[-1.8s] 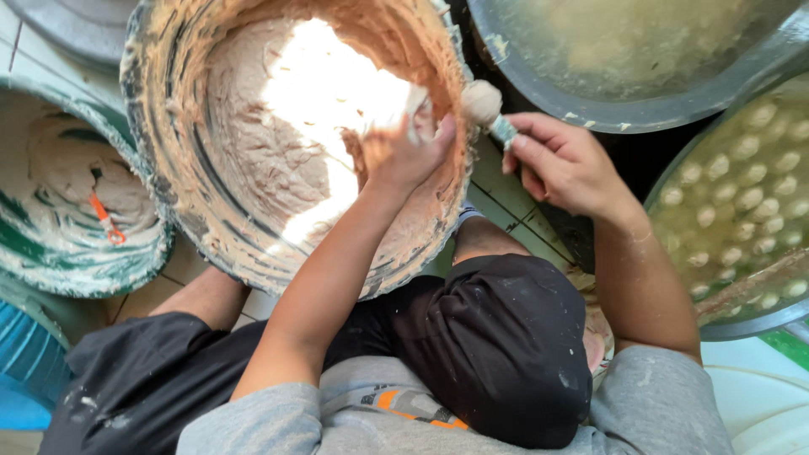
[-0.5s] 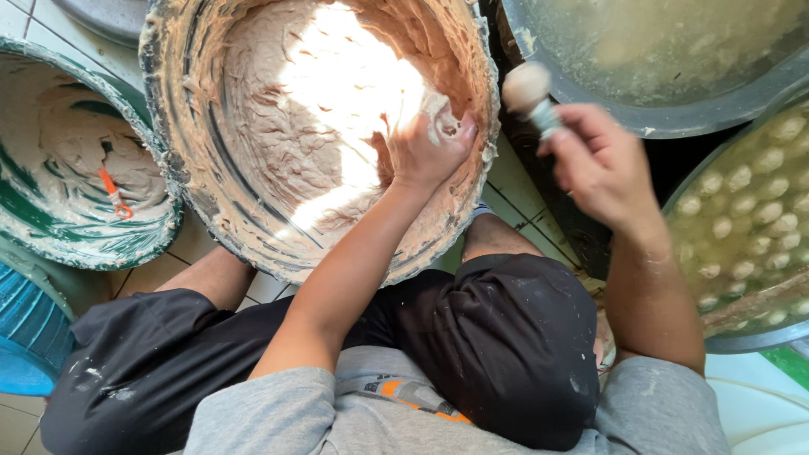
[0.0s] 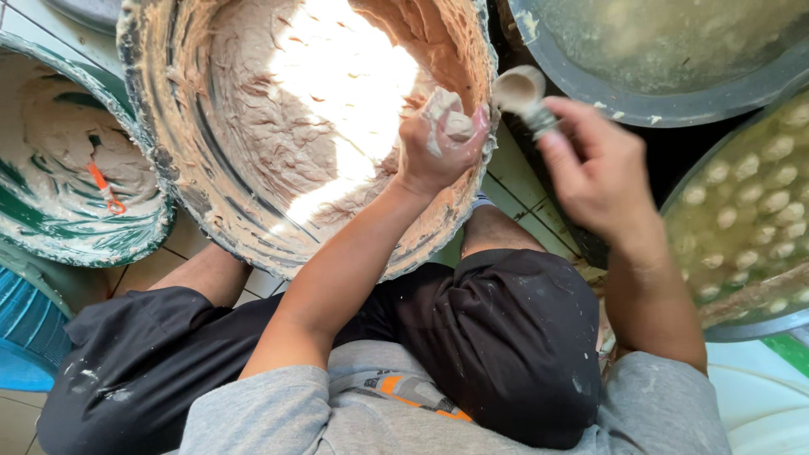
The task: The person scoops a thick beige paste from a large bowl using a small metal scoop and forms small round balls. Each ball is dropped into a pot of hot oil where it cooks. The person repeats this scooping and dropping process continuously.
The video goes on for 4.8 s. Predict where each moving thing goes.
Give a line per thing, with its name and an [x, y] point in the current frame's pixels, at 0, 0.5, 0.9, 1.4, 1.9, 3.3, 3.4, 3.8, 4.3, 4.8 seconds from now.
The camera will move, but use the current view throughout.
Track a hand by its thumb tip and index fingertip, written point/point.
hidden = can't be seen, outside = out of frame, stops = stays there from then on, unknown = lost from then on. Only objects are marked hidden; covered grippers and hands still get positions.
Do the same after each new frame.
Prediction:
small metal scoop with wrapped handle: [532, 109] [571, 87] [681, 42] [493, 147] [473, 160] [641, 24] [632, 38] [495, 132] [636, 5] [496, 128]
beige paste ball: hidden hidden hidden hidden hidden hidden hidden [468, 114] outside hidden
left hand: [482, 114]/[468, 110] [435, 56]/[420, 57] [464, 78]/[451, 76] [486, 131]/[471, 124] [430, 127]/[426, 140] [468, 113]/[448, 127] [472, 105]/[458, 121] [483, 122]/[472, 105] [460, 106]/[446, 113] [485, 117]/[471, 106]
right hand: [554, 132]/[556, 105] [585, 119]/[582, 82] [668, 91]/[674, 59] [512, 166]/[506, 136] [498, 183]/[478, 160] [645, 54]/[654, 38] [625, 68]/[633, 61] [511, 151]/[505, 131] [635, 35]/[640, 19] [513, 147]/[503, 126]

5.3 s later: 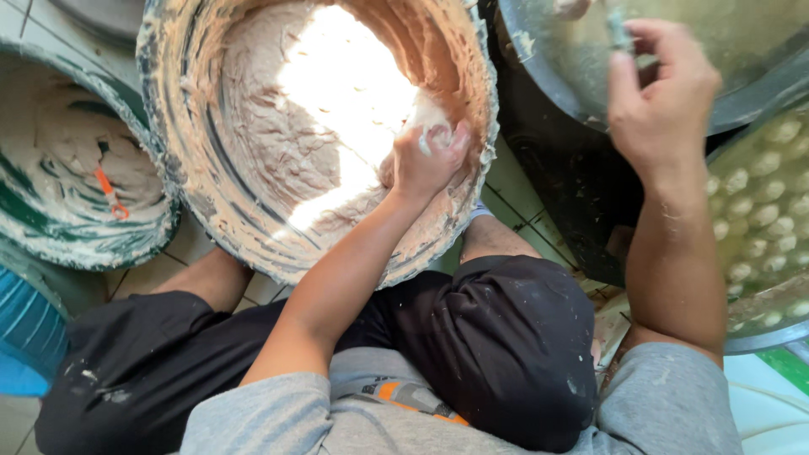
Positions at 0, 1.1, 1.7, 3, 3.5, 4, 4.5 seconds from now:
small metal scoop with wrapped handle: [617, 27] [573, 7] [492, 146] [496, 155] [640, 40] [561, 89] [518, 117]
left hand: [463, 126]/[446, 138] [458, 162]/[441, 146] [490, 131]/[480, 114] [490, 146]/[474, 137] [439, 134]/[419, 116] [476, 116]/[461, 120] [468, 119]/[441, 115]
right hand: [612, 60]/[616, 38] [590, 38]/[599, 13] [510, 163]/[504, 143] [515, 178]/[509, 153] [634, 67]/[643, 49] [583, 118]/[587, 107] [537, 133]/[530, 120]

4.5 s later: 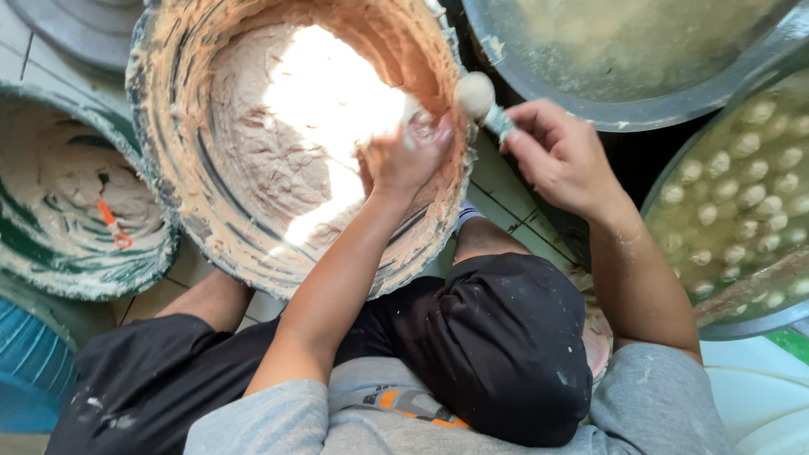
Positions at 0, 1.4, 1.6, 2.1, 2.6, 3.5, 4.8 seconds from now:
small metal scoop with wrapped handle: [494, 118] [600, 32] [527, 99] [498, 136] [521, 113] [607, 43] [613, 4]
left hand: [449, 124]/[422, 121] [440, 131]/[428, 141] [453, 128]/[438, 135] [452, 134]/[431, 142] [452, 135]/[436, 140] [442, 132]/[424, 139] [444, 129]/[436, 131]
right hand: [513, 131]/[506, 120] [610, 62]/[617, 41] [548, 126]/[548, 112] [519, 153]/[510, 140] [538, 133]/[537, 112] [601, 75]/[602, 47] [609, 27]/[610, 8]

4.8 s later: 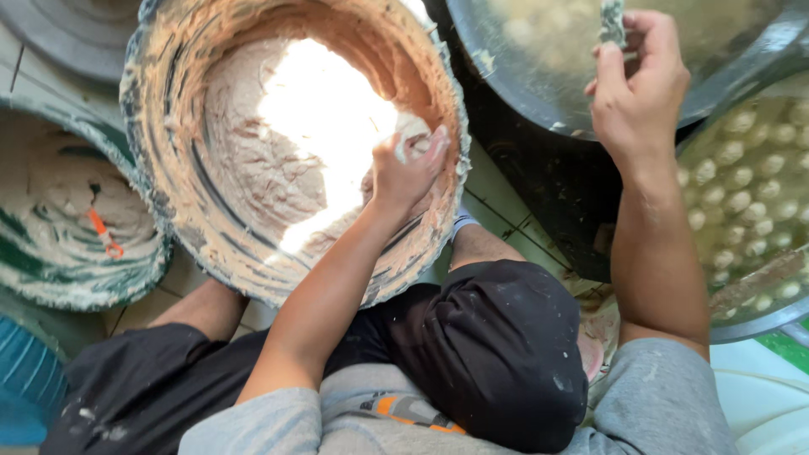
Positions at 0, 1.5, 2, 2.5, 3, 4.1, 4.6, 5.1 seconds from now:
small metal scoop with wrapped handle: [612, 20] [461, 145] [549, 12] [595, 16] [459, 136] [470, 135] outside [464, 146]
left hand: [444, 138]/[436, 139] [454, 130]/[442, 125] [436, 163]/[397, 156] [451, 127]/[436, 138] [453, 130]/[436, 123] [450, 130]/[422, 118] [437, 138]/[430, 120] [461, 135]/[450, 125]
right hand: [607, 42]/[609, 24] [478, 157]/[469, 136] [549, 35]/[541, 15] [590, 33]/[594, 22] [478, 149]/[471, 134] [486, 145]/[476, 130] outside [483, 160]/[476, 140]

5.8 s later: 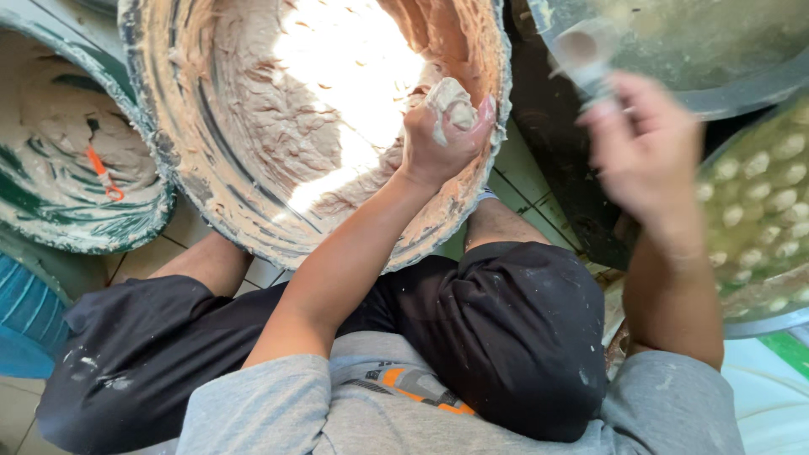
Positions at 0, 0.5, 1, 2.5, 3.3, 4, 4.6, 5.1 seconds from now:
small metal scoop with wrapped handle: [589, 72] [520, 130] [682, 26] [691, 12] [555, 105] [502, 137] [730, 39] [718, 33]
left hand: [487, 106]/[468, 111] [469, 105]/[447, 95] [377, 108]/[360, 80] [455, 117]/[452, 107] [477, 106]/[457, 111] [499, 123]/[484, 109] outside [413, 178]/[390, 139]
right hand: [609, 114]/[605, 89] [543, 146]/[530, 121] [664, 70]/[694, 32] [684, 23]/outside [573, 130]/[564, 111] [515, 159]/[507, 128] [712, 72]/[738, 36] [665, 87]/[669, 62]

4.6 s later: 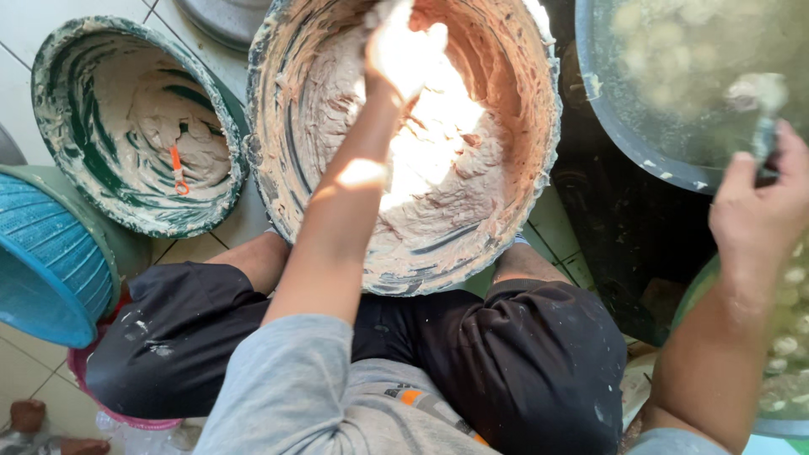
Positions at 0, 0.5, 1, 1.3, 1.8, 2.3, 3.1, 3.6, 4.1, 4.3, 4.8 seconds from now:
small metal scoop with wrapped handle: [763, 129] [752, 122] [741, 116] [734, 112] [549, 189] [734, 136] [679, 144] [552, 173] [704, 112] [727, 106] [549, 168]
beige paste ball: hidden hidden hidden hidden [530, 168] [705, 100] hidden hidden hidden hidden hidden
beige paste ball: hidden hidden hidden hidden hidden hidden hidden [523, 162] [694, 84] hidden hidden
left hand: [436, 41]/[411, 10] [453, 214]/[437, 177] [429, 212]/[392, 211] [514, 186]/[507, 175] [539, 179]/[530, 165] [519, 141]/[513, 141] [513, 155]/[486, 152] [539, 163]/[532, 154] [494, 187]/[443, 168] [504, 172]/[493, 155] [538, 157]/[528, 145]
right hand: [746, 156]/[770, 128] [701, 164]/[705, 144] [724, 139]/[725, 127] [727, 159]/[726, 134] [565, 211]/[557, 185] [728, 153]/[745, 126] [677, 172]/[695, 139] [569, 201]/[567, 168] [699, 142]/[715, 110] [731, 132]/[750, 106] [564, 188]/[562, 162]

